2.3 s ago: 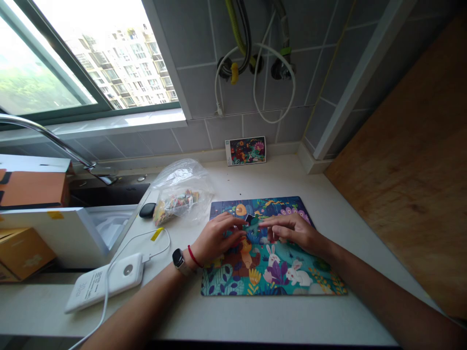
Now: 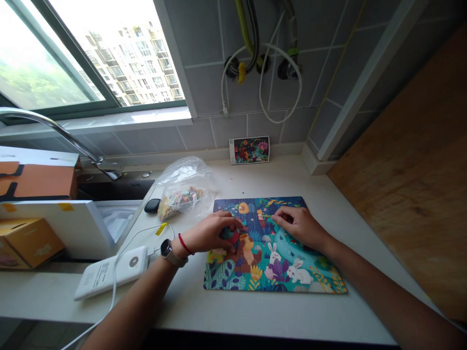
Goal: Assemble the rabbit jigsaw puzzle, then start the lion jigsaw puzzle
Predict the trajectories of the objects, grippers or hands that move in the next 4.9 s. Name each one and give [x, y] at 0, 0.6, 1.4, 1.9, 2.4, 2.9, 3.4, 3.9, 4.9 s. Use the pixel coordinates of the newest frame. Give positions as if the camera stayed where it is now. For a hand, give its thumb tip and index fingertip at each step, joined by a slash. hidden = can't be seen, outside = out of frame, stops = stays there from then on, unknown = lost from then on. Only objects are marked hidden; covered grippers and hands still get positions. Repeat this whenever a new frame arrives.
red and blue jigsaw piece: [229, 233] [199, 257] [208, 252] [208, 253] [214, 258] [214, 257] [217, 256] [216, 256] hidden
left hand: [237, 249]/[243, 231] [209, 257]/[204, 246] [204, 250]/[202, 248] [205, 252]/[207, 249] [210, 256]/[215, 251] [212, 255]/[214, 247] [219, 259]/[222, 253] [215, 257]/[220, 253] [224, 261]/[222, 255]
right hand: [271, 216]/[276, 225] [273, 217]/[275, 224] [268, 233]/[262, 213] stops

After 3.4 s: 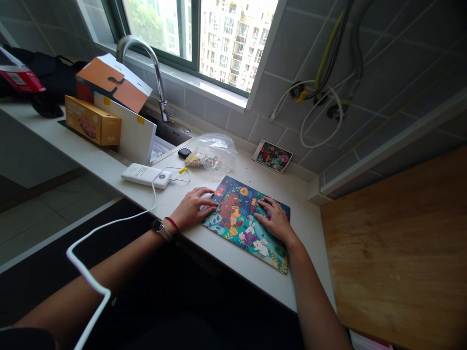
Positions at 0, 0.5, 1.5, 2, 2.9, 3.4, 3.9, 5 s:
left hand: [215, 207]/[218, 206] [213, 205]/[217, 206] [218, 210]/[217, 208] [217, 211]/[215, 208] [202, 223]/[207, 199] [201, 218]/[205, 206] [201, 220]/[199, 214] [211, 219]/[206, 214]
right hand: [255, 213]/[256, 202] [255, 213]/[257, 202] [255, 213]/[257, 202] [255, 213]/[257, 202] [270, 207]/[274, 200] [272, 208]/[274, 202] [275, 208]/[276, 201] [276, 206]/[278, 200]

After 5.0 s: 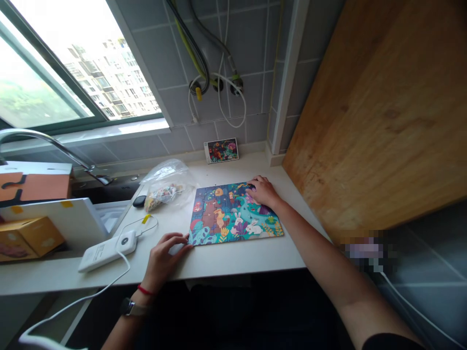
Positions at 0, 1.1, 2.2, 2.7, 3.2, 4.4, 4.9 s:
clear printed plastic bag: [166, 186] [166, 186] [183, 163] [243, 170] [241, 173] [230, 200] [228, 196]
stack of yellow jigsaw pieces: [162, 196] [162, 196] [193, 178] [248, 179] [253, 176] [233, 195] [221, 187]
left hand: [191, 245]/[187, 243] [173, 212]/[169, 196] [160, 158]/[170, 161] [226, 172]/[228, 169] [206, 177]/[209, 171] [229, 208]/[230, 191] unknown
right hand: [247, 189]/[247, 183] [249, 184]/[248, 179] [242, 185]/[240, 182] [252, 171]/[241, 176] [243, 181]/[246, 182] [234, 198]/[235, 179] [232, 195]/[235, 191]

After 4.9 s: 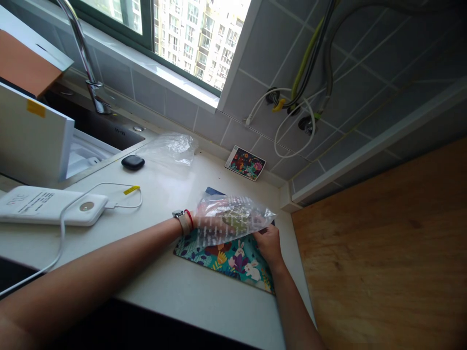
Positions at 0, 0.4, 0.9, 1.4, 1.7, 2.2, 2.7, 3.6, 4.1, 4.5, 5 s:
clear printed plastic bag: [235, 218] [234, 222] [272, 189] [266, 165] [215, 151] [190, 150] stops
stack of yellow jigsaw pieces: [233, 205] [229, 192] [222, 176] [238, 218] [238, 229] [238, 231] [239, 222] [246, 212] [245, 223] [241, 223] [241, 222]
right hand: [246, 225]/[247, 218] [248, 225]/[249, 221] [277, 214]/[281, 218] [270, 192]/[276, 196] [224, 166]/[231, 167] [213, 161]/[218, 161] [247, 187]/[249, 188] [253, 211]/[250, 203] [250, 222]/[242, 205] [247, 220]/[242, 206] [247, 213]/[244, 202]

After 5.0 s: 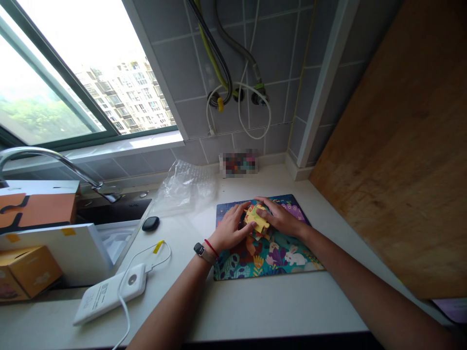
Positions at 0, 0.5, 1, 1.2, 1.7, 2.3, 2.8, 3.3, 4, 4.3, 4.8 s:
puzzle picture booklet: [239, 163] [239, 163] [239, 163] [237, 163] [248, 168] [256, 174] [248, 185] [251, 186] [253, 182] [260, 182] [262, 178]
left hand: [256, 223]/[253, 205] [251, 217]/[250, 201] [236, 177]/[226, 171] [235, 172]/[223, 169] [228, 161]/[231, 171] [242, 175]/[233, 170] [226, 189]/[218, 185] [226, 188]/[224, 188] [238, 195]/[240, 195] [245, 203]/[249, 198] [235, 197]/[238, 198]
right hand: [256, 210]/[251, 200] [266, 196]/[254, 200] [275, 188]/[260, 197] [274, 188]/[259, 199] [275, 188]/[261, 201] [273, 189]/[268, 194] [274, 190]/[272, 179] [277, 186]/[279, 190] [276, 187]/[281, 195] [278, 187]/[282, 180] [295, 177]/[288, 186]

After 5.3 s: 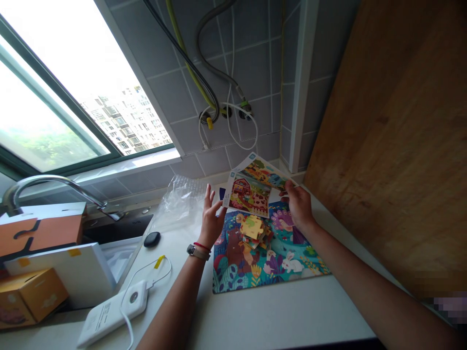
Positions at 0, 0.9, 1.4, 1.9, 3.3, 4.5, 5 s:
puzzle picture booklet: [253, 187] [244, 192] [241, 199] [245, 194] [240, 173] stops
left hand: [228, 206]/[228, 208] [223, 205]/[220, 202] [223, 210]/[226, 210] [221, 202]/[218, 189] [221, 207]/[224, 204] stops
right hand: [286, 181]/[283, 190] [278, 187]/[275, 184] [264, 197]/[263, 187] [266, 197]/[269, 200] [248, 167]/[252, 170] [249, 173]/[253, 175] [248, 174]/[253, 176]

